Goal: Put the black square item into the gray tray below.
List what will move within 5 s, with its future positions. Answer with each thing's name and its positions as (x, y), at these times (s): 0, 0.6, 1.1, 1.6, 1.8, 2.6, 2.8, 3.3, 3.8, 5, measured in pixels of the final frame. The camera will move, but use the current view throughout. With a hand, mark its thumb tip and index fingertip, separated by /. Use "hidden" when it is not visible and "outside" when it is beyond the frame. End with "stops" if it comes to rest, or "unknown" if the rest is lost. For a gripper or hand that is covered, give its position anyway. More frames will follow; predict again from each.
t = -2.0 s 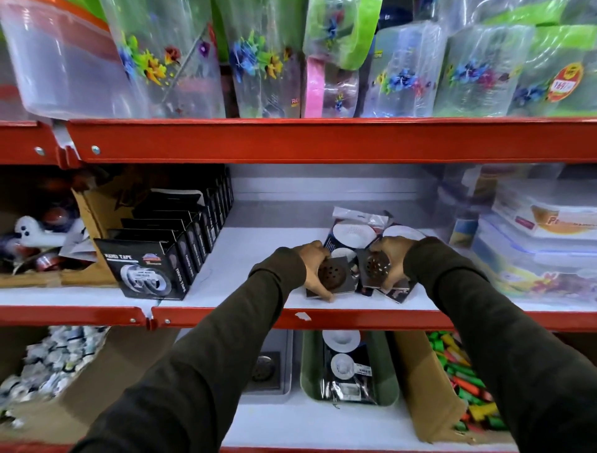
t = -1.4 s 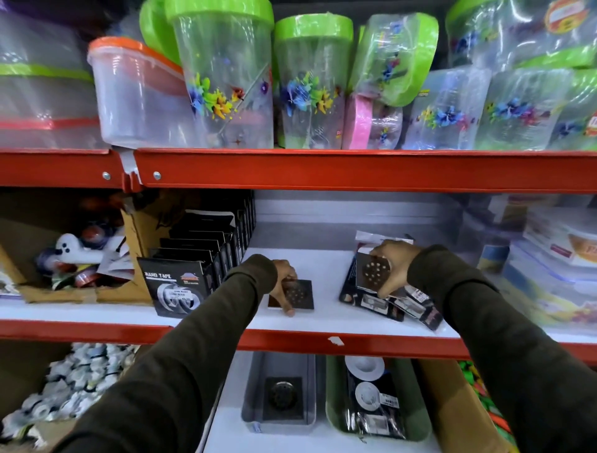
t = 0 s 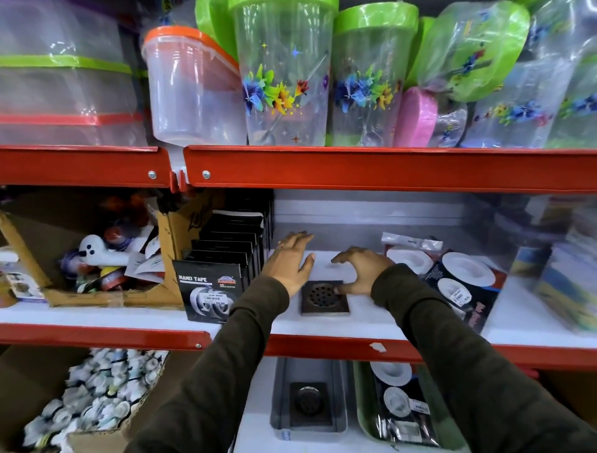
black square drain cover: (324, 297) (324, 297) (324, 297) (324, 297) (324, 297) (324, 297) (324, 297) (320, 297) (321, 289) (303, 400)
wrapped pack of round white strainers: (462, 286) (459, 288) (419, 268) (414, 276) (429, 285) (446, 289) (451, 290) stops
wrapped pack of round white strainers: (409, 263) (413, 273) (386, 256) hidden hidden hidden hidden hidden hidden hidden
left hand: (312, 254)/(310, 232) (427, 274)/(413, 275) (399, 286)/(386, 282) (407, 298)/(394, 287) (424, 309)/(409, 297) (416, 287)/(403, 283) (354, 286)/(349, 284) (299, 310)/(291, 275) stops
right hand: (335, 290)/(335, 260) (471, 303)/(500, 308) (445, 288)/(450, 273) (443, 291)/(447, 278) (461, 302)/(465, 287) (464, 294)/(465, 265) (411, 292)/(407, 265) (318, 317)/(317, 276) (316, 319)/(316, 271) (301, 402)/(301, 379)

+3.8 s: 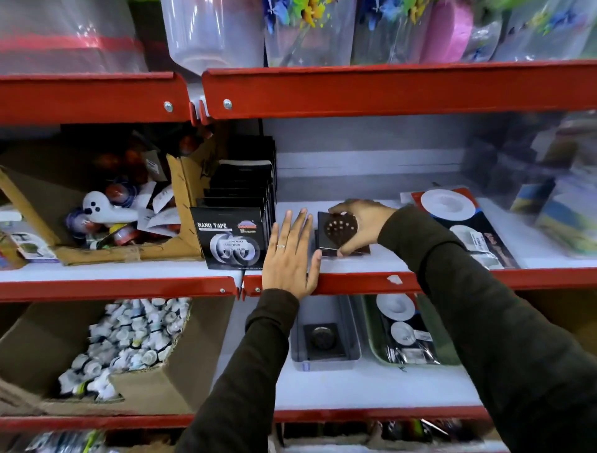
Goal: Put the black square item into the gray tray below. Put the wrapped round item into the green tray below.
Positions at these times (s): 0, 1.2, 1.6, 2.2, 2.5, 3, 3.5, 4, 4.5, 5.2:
black square drain cover: hidden (335, 239) (335, 239) (337, 241) (338, 240) (370, 280) (324, 334) (316, 336) (327, 336) (327, 336)
black square drain cover: (340, 229) (317, 337) (320, 336) (326, 335) (326, 335) (326, 335) hidden hidden hidden hidden
left hand: (317, 250)/(304, 218) (319, 249)/(307, 215) (316, 248)/(303, 215) (317, 246)/(302, 213) (317, 248)/(301, 214) (315, 249)/(303, 215) (316, 249)/(304, 215) (318, 250)/(308, 216) (331, 241)/(324, 216) (455, 241)/(443, 240)
right hand: (337, 256)/(331, 214) (317, 339)/(314, 320) (310, 346)/(305, 331) (341, 255)/(338, 230) (337, 261)/(336, 229) (373, 314)/(357, 266) (332, 358)/(329, 317) (316, 349)/(313, 325) (359, 316)/(372, 318) (503, 237)/(510, 225)

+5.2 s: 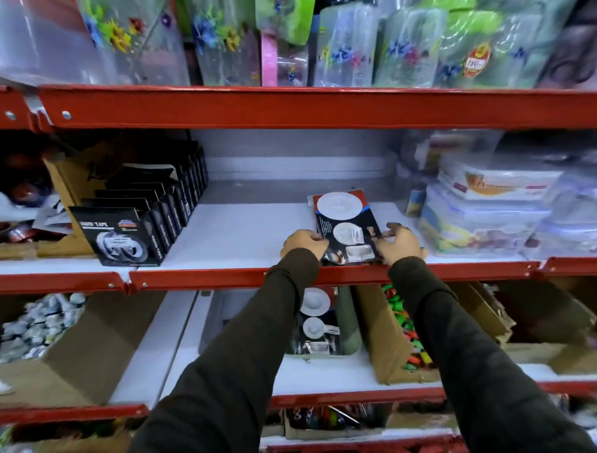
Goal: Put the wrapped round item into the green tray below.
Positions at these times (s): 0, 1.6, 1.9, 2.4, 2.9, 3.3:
wrapped pack of round white strainers: (345, 226) (315, 324) (317, 323) (317, 323) (317, 323) hidden
wrapped pack of round white strainers: hidden (343, 234) (343, 234) (340, 232) (341, 236) (336, 369)
left hand: (328, 240)/(323, 241) (290, 338)/(288, 333) (316, 324)/(319, 321) (321, 250)/(312, 252) (316, 261)/(313, 259) (294, 410)/(303, 399)
right hand: (374, 238)/(385, 227) (341, 341)/(344, 333) (354, 304)/(353, 311) (364, 253)/(377, 253) (370, 261)/(369, 255) (381, 418)/(365, 400)

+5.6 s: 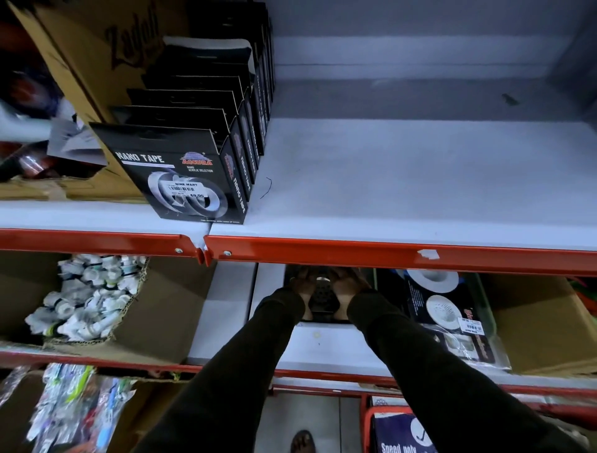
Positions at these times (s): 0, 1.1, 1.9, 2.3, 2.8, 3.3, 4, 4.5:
black square drain cover: (323, 299) (315, 283) (315, 293) stops
wrapped pack of round white strainers: (442, 306) (442, 306) (440, 294) (424, 289) (425, 294) (430, 292) (433, 308) (433, 308)
gray plastic tray: (325, 291) (325, 291) (325, 291) (325, 291) (325, 291) (325, 291) (349, 312) (355, 344)
green plastic tray: (438, 308) (438, 308) (438, 308) (438, 308) (438, 308) (438, 308) (480, 336) (500, 376)
left hand: (321, 302)/(313, 270) (349, 291)/(349, 277) (407, 306)/(405, 300) (394, 298)/(385, 287) (406, 284)/(387, 262) (392, 285)/(376, 262) (363, 378)/(361, 347) (377, 417)/(382, 369)
right hand: (330, 310)/(332, 280) (380, 284)/(381, 276) (461, 305)/(468, 296) (447, 303)/(457, 296) (452, 287)/(443, 292) (457, 287)/(465, 264) (434, 392)/(422, 361) (442, 420)/(434, 388)

